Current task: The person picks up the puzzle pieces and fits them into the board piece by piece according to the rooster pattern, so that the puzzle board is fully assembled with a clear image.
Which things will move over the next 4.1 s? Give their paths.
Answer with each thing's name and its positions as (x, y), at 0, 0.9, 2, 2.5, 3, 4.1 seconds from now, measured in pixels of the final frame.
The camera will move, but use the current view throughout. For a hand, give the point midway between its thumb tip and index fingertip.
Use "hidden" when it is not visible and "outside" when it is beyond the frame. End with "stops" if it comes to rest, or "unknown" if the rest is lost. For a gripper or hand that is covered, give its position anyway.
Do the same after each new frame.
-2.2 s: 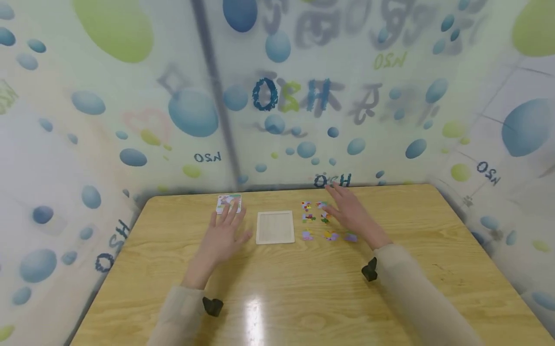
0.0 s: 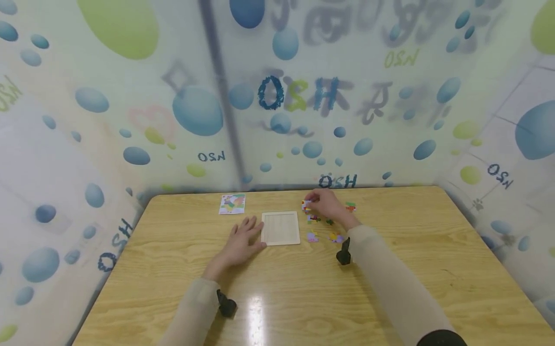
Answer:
purple puzzle piece with rooster head: (306, 206) (273, 219) stops
right hand: (301, 203) (269, 215) (265, 218) (265, 217) (291, 203) (322, 205)

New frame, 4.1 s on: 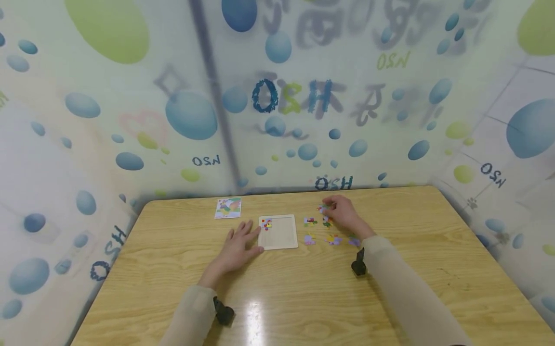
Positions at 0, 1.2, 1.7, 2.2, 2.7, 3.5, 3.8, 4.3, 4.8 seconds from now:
purple and teal puzzle piece: (323, 209) (316, 206) (289, 214) (277, 219) stops
right hand: (319, 207) (309, 206) (284, 213) (273, 218) (271, 220) (270, 221) (269, 221) (275, 215) (314, 202)

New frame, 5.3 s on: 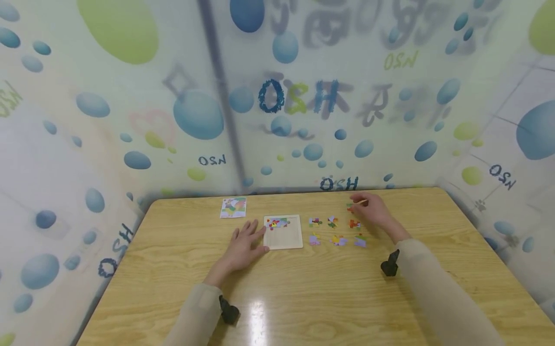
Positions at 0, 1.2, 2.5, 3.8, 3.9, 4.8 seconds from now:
green and red puzzle piece: (351, 207) (351, 206) (323, 206) (292, 222) stops
right hand: (346, 202) (348, 207) (321, 202) (290, 218) stops

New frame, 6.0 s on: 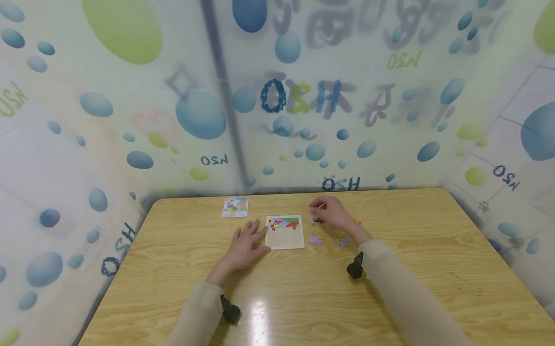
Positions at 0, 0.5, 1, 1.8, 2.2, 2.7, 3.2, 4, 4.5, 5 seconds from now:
blue, red and green puzzle piece: (317, 221) (315, 220) (316, 220) (310, 217) (292, 225) (286, 224) (278, 226) (274, 229) stops
right hand: (306, 209) (314, 217) (314, 221) (308, 218) (292, 224) (285, 224) (277, 227) (272, 230) stops

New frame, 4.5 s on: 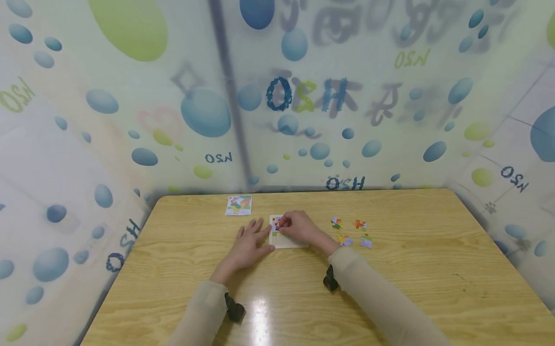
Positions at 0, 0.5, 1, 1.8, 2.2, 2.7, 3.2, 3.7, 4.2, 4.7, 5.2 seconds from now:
right hand: (275, 229) (275, 230) (275, 230) (273, 229) (272, 229) (271, 232) (271, 232) (271, 231) (283, 220) (318, 213) (333, 219)

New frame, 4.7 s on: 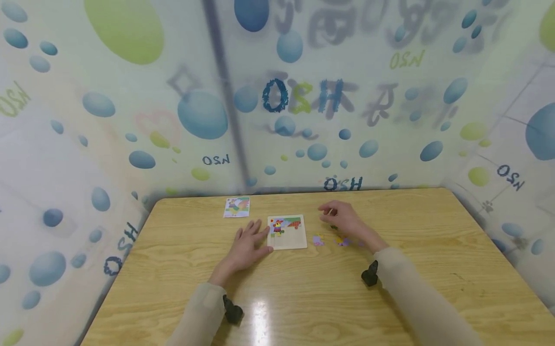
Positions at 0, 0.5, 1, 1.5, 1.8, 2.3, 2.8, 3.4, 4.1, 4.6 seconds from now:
green, white and orange puzzle piece: (334, 223) (334, 223) (334, 222) (329, 221) (314, 221) (287, 227) stops
right hand: (315, 214) (331, 219) (330, 222) (324, 219) (310, 219) (283, 224) (281, 225) stops

